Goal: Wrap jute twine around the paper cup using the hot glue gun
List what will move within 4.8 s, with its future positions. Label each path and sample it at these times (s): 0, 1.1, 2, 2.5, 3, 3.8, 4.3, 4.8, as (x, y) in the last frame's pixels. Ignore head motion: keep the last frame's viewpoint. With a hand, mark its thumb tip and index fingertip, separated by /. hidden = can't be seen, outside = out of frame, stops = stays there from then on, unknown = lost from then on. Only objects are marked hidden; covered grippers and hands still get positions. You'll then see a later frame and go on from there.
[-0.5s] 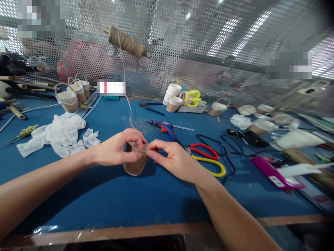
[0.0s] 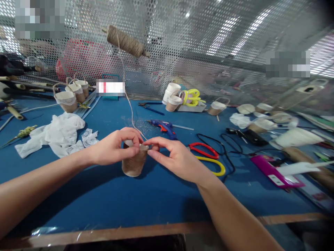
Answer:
twine-wrapped paper cup: (134, 160) (138, 163) (141, 152) stops
blue hot glue gun: (165, 128) (165, 128) (163, 126) (187, 128) (183, 153) (180, 154) stops
jute twine strand: (133, 122) (139, 122) (120, 118) stops
left hand: (140, 149)/(137, 153) (140, 149)/(136, 154) (140, 141)/(136, 145) (136, 146)/(133, 146) (137, 144)/(132, 145) stops
right hand: (148, 151)/(142, 145) (154, 145)/(152, 147) (164, 127)/(165, 128) (173, 133)/(173, 137) (169, 159)/(168, 155) (173, 160)/(167, 160) (172, 159)/(166, 162) (169, 164)/(167, 165)

